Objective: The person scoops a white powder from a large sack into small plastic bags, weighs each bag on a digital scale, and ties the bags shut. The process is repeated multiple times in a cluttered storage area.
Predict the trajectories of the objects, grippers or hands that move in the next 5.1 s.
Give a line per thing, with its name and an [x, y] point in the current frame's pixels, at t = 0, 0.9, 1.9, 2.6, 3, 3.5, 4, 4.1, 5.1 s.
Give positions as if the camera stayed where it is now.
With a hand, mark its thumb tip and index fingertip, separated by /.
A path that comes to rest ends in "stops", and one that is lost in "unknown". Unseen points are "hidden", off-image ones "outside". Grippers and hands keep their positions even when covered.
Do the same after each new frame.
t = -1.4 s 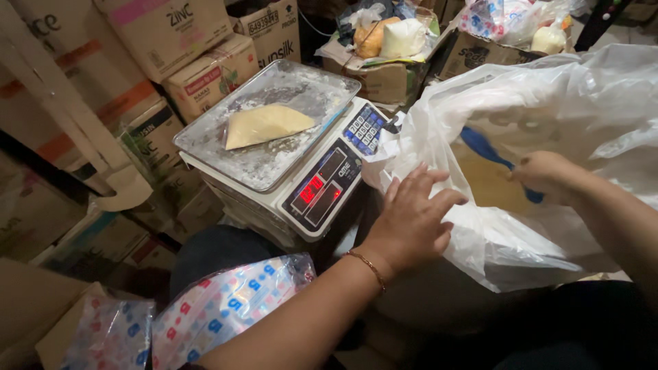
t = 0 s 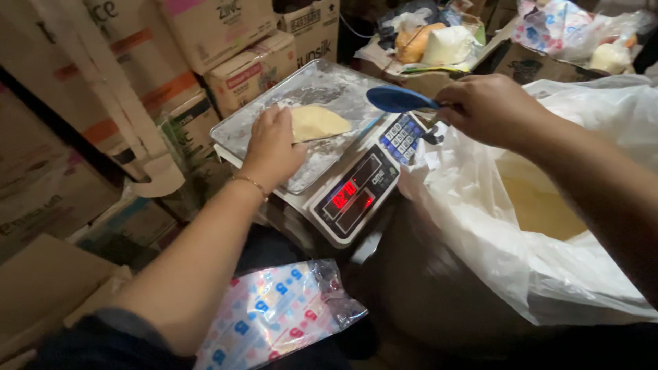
blue plastic scoop: [409, 101] [350, 120] [456, 114] [620, 201] [530, 146] [375, 119] [353, 125] [358, 124] [584, 203]
left hand: [300, 144]/[288, 111] [291, 146]/[283, 121] [449, 244]/[440, 192] [505, 296]/[510, 238] [480, 286]/[481, 234] [438, 268]/[434, 221] [430, 262]/[416, 222] [432, 266]/[416, 234] [498, 285]/[498, 230]
right hand: [441, 111]/[439, 101] [384, 127]/[379, 138] [489, 139]/[477, 145] [622, 233]/[629, 225] [563, 164]/[550, 166] [409, 110]/[413, 115] [391, 122]/[389, 132] [400, 127]/[398, 137] [607, 225]/[617, 219]

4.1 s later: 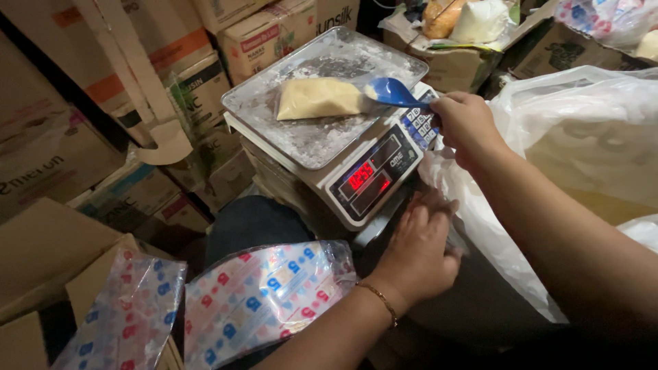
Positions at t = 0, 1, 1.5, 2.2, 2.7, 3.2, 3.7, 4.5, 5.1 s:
blue plastic scoop: [398, 95] [651, 200] [613, 141] [580, 187] [597, 210] [620, 242] stops
small clear bag of pale yellow powder: [320, 99] [320, 99] [320, 99] [310, 96] [305, 95] [358, 59] [540, 144] [543, 189] [534, 199]
left hand: [458, 253]/[442, 219] [529, 278]/[538, 221] [525, 277]/[531, 222] [394, 105]/[402, 94] [387, 103]/[389, 101] outside outside [657, 155]/[623, 128] [641, 185]/[610, 148]
right hand: [436, 103]/[432, 114] [655, 224]/outside [632, 162]/[613, 169] [621, 197]/[623, 203] [544, 223]/[540, 219] [581, 165]/[588, 153] outside outside [613, 171]/[594, 170]

